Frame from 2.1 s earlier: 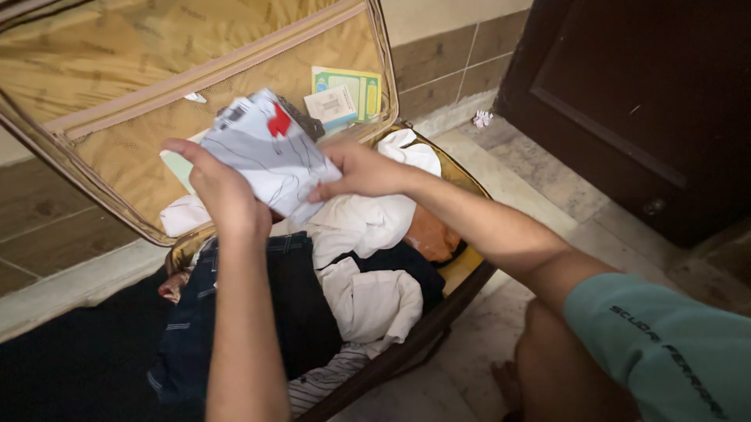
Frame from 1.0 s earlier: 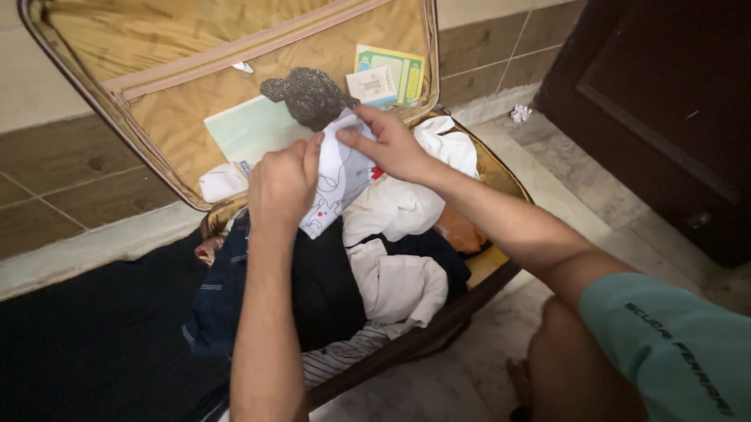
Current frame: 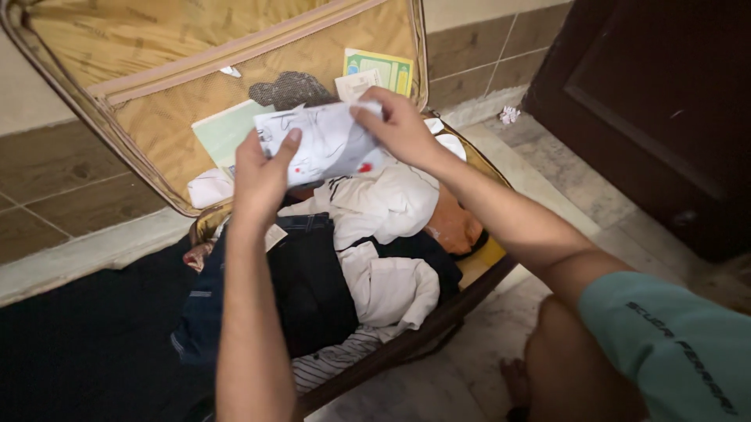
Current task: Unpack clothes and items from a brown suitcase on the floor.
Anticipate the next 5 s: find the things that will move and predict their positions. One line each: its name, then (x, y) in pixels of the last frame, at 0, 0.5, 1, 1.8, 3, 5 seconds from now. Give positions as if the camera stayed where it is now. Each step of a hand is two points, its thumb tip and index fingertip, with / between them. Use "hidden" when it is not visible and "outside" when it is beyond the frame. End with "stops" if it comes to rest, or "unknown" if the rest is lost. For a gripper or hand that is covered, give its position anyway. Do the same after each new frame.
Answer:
folded white printed shirt: (320, 143) (335, 174) (333, 161) (334, 129) hidden hidden
left hand: (298, 134)/(297, 131) (333, 150)/(328, 146) (319, 136)/(317, 138) (317, 137)/(316, 126) unknown
right hand: (355, 116)/(354, 107) (333, 182)/(328, 153) (333, 163)/(337, 144) (344, 132)/(340, 117) (314, 161)/(300, 163) (332, 188)/(335, 203)

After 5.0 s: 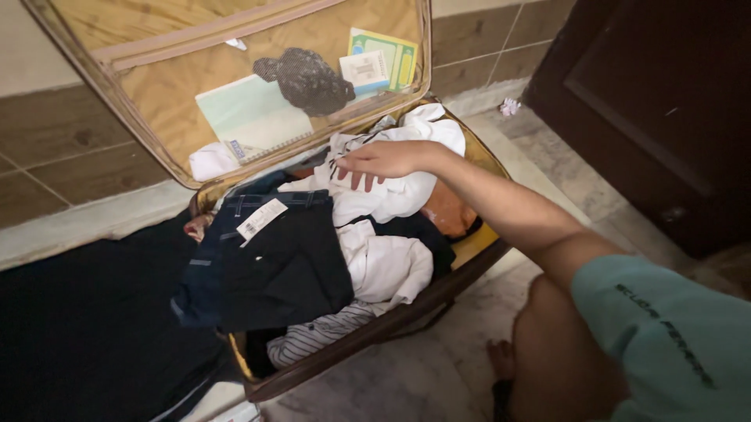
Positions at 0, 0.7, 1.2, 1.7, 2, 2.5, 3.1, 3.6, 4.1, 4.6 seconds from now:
black T-shirt: (287, 265) (291, 272) (314, 187) (360, 109) (324, 128) (315, 144) (298, 154) (304, 153) (350, 184) (362, 177)
right hand: (342, 164)/(343, 180) (315, 240)/(310, 215) (321, 154)/(325, 141) (381, 40)/(389, 29) (385, 104)/(388, 94) (345, 169)/(317, 113) (364, 121)/(398, 101) (354, 101)/(343, 99) (360, 99)/(368, 102) (363, 81)/(403, 88)

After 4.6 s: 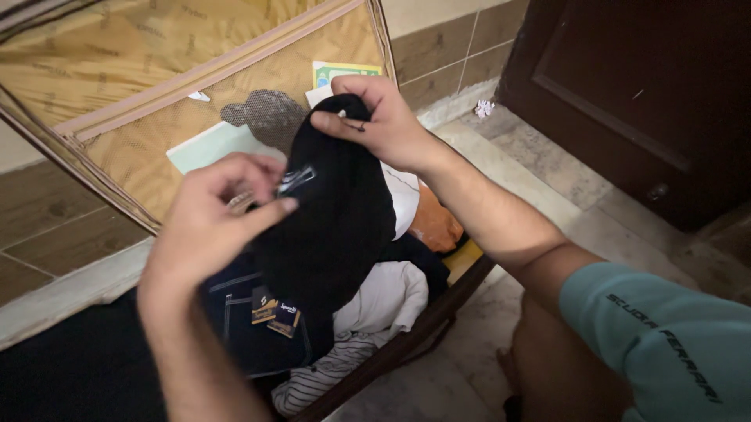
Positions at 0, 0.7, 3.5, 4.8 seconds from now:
black T-shirt: (326, 217) (310, 223) (249, 240) (275, 178)
left hand: (282, 200)/(264, 195) (282, 153)/(263, 151) (104, 199)/(79, 223) (193, 182)/(169, 137)
right hand: (316, 121)/(356, 121) (303, 190)/(290, 165) (390, 133)/(379, 128) (325, 44)/(334, 33)

